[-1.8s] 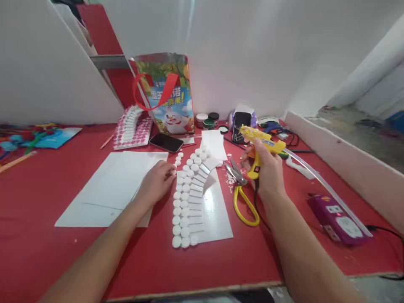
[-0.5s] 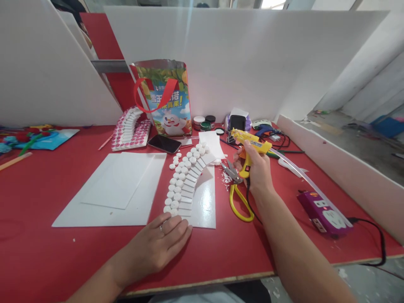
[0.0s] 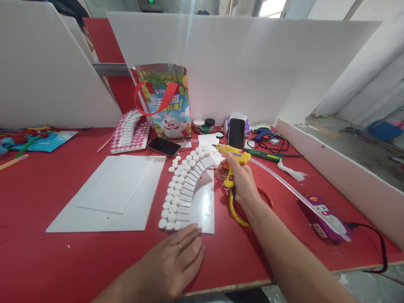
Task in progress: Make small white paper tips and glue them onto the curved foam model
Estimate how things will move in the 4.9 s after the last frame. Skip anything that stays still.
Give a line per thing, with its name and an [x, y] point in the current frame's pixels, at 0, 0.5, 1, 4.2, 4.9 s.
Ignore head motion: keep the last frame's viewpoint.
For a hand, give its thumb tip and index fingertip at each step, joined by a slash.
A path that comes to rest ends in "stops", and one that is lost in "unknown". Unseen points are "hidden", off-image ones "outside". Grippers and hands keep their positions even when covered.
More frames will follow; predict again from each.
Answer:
yellow hot glue gun: [234, 157] [230, 158] [237, 156] [232, 138] [272, 139]
stack of white paper sheets: [208, 142] [208, 142] [208, 142] [214, 137] [242, 143]
left hand: [192, 259]/[205, 250] [189, 251]/[201, 238] [189, 241]/[198, 233] [208, 233]/[218, 232] [198, 223]/[213, 220]
right hand: [227, 151]/[224, 164] [225, 154]/[222, 164] [233, 150]/[227, 163] [220, 149]/[226, 147] [251, 133]/[261, 140]

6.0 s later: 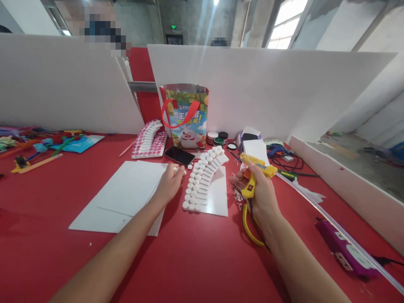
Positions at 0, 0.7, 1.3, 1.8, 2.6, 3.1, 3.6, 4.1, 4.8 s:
yellow hot glue gun: [256, 168] [253, 174] [252, 174] [253, 175] [256, 174] [257, 171] [242, 189] [238, 194] [238, 195]
small white paper tip: [175, 168] [188, 150] [190, 150] [192, 151] [190, 164] [189, 176] [194, 181] [200, 185] [202, 186]
left hand: [184, 166]/[181, 172] [192, 158]/[191, 155] [195, 162]/[198, 161] [194, 156]/[192, 153] unknown
right hand: [247, 162]/[247, 171] [241, 167]/[244, 176] [240, 167]/[244, 176] [242, 167]/[245, 174] [243, 166]/[246, 175] [242, 168]/[241, 181] [233, 188]/[230, 205] [227, 195]/[230, 218] [226, 196]/[234, 220]

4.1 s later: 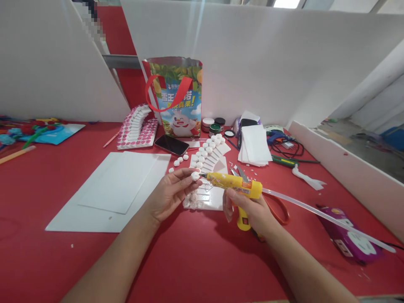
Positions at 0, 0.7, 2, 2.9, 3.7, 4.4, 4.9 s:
yellow hot glue gun: [239, 186] [238, 187] [238, 186] [257, 176] stops
small white paper tip: [195, 176] [197, 177] [197, 176] [211, 204] [211, 206] [209, 206] hidden
left hand: [197, 179]/[195, 170] [199, 179]/[199, 171] [199, 178]/[195, 172] [212, 204]/[216, 205] [209, 206]/[213, 210] [208, 208]/[213, 207] [211, 204]/[209, 210]
right hand: [225, 187]/[229, 212] [225, 188]/[234, 213] [223, 187]/[233, 212] [245, 173]/[241, 192] [245, 173]/[241, 192] stops

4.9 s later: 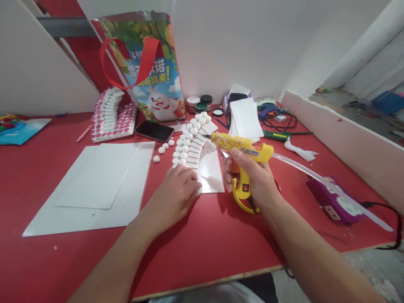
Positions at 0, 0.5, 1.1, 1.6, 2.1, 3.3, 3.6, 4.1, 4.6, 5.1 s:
small white paper tip: [156, 158] [156, 158] [156, 158] [156, 158] [156, 158] [156, 158] [156, 158] [156, 158] [157, 159] [182, 146]
left hand: [200, 188]/[199, 194] [198, 189]/[197, 192] [196, 190]/[203, 190] [193, 187]/[199, 193] [195, 191]/[200, 187] [199, 191]/[202, 194] [199, 190]/[201, 195] [153, 156]/[157, 151] [158, 159]/[162, 157] [184, 147]/[183, 139]
right hand: [231, 149]/[230, 168] [231, 149]/[230, 168] [231, 147]/[232, 168] [232, 149]/[232, 168] [231, 148]/[231, 168] [230, 149]/[231, 169] [230, 149]/[230, 169] [231, 149]/[229, 165] [230, 149]/[229, 163] [223, 159]/[220, 175]

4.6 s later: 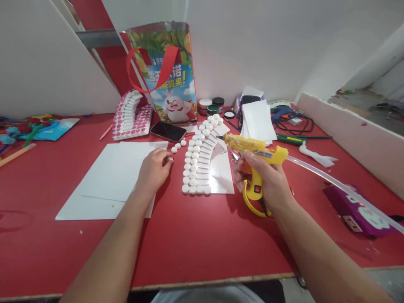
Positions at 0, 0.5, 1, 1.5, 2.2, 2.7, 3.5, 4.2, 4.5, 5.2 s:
yellow hot glue gun: [258, 152] [252, 159] [246, 163] [246, 162] [246, 162] [247, 160] [278, 148] [282, 148] stops
small white paper tip: [170, 158] [196, 147] [200, 151] [200, 151] [200, 151] [198, 149] [223, 185] hidden hidden [219, 189]
left hand: [171, 158]/[174, 157] [198, 148]/[197, 141] [200, 152]/[199, 146] [201, 152]/[200, 146] [199, 153]/[198, 146] [199, 151]/[196, 145] [221, 185]/[230, 180] [213, 189]/[228, 191] [208, 191]/[228, 195] [222, 200]/[223, 190]
right hand: [243, 151]/[241, 165] [237, 161]/[232, 176] [231, 166]/[235, 186] [229, 166]/[237, 186] [229, 165]/[239, 186] [231, 164]/[241, 186] [266, 142]/[260, 168] [270, 141]/[264, 167] stops

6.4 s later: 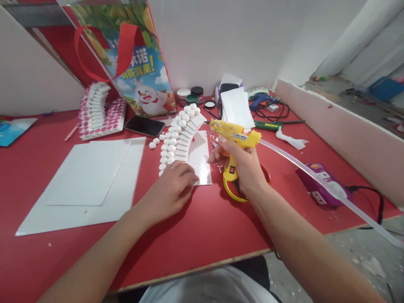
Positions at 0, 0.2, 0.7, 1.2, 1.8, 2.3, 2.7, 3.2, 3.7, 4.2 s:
yellow hot glue gun: [235, 139] [232, 146] [224, 161] stops
left hand: [192, 184]/[199, 184] [192, 185]/[197, 177] [193, 183]/[194, 182] [192, 183]/[195, 183] [168, 190]/[183, 184] [170, 192]/[186, 186] [181, 198]/[196, 181] [182, 199]/[196, 182] [181, 199]/[196, 182] [145, 178]/[152, 162]
right hand: [219, 137]/[221, 146] [213, 147]/[219, 150] [202, 168]/[210, 172] stops

